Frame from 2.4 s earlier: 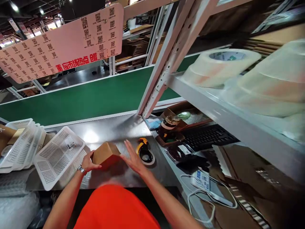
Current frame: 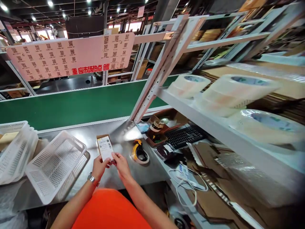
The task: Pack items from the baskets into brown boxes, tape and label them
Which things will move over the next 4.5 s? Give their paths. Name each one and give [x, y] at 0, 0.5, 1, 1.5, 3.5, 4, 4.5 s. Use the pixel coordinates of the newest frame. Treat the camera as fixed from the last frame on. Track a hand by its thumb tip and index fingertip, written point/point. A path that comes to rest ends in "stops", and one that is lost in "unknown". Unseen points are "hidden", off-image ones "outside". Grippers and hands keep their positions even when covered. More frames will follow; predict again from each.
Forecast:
white shipping label: [105, 148] [112, 154] [115, 157] [115, 159] [115, 157] [110, 150] [106, 145]
left hand: [110, 158]/[110, 157] [114, 161]/[113, 162] [117, 165]/[115, 165] [117, 165]/[114, 164] [109, 166]/[114, 168] [89, 167]/[89, 166] [85, 164]/[85, 163]
right hand: [111, 152]/[111, 155] [120, 166]/[117, 166] [123, 170]/[120, 170] [124, 172]/[120, 172] [114, 158]/[114, 160] unknown

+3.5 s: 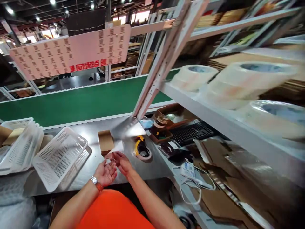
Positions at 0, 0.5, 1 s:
white shipping label: [115, 151] [111, 145] [108, 141]
left hand: [109, 160]/[113, 162] [89, 160]/[90, 160] [86, 157]/[85, 157]

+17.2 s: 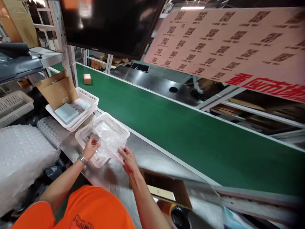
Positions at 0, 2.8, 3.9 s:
clear bubble wrap bag: [110, 145] [133, 164] [161, 197]
left hand: [101, 142]/[97, 138] [133, 167]/[132, 169] [184, 222]/[175, 220]
right hand: [118, 148]/[119, 149] [130, 169]/[137, 161] [167, 201]/[164, 185]

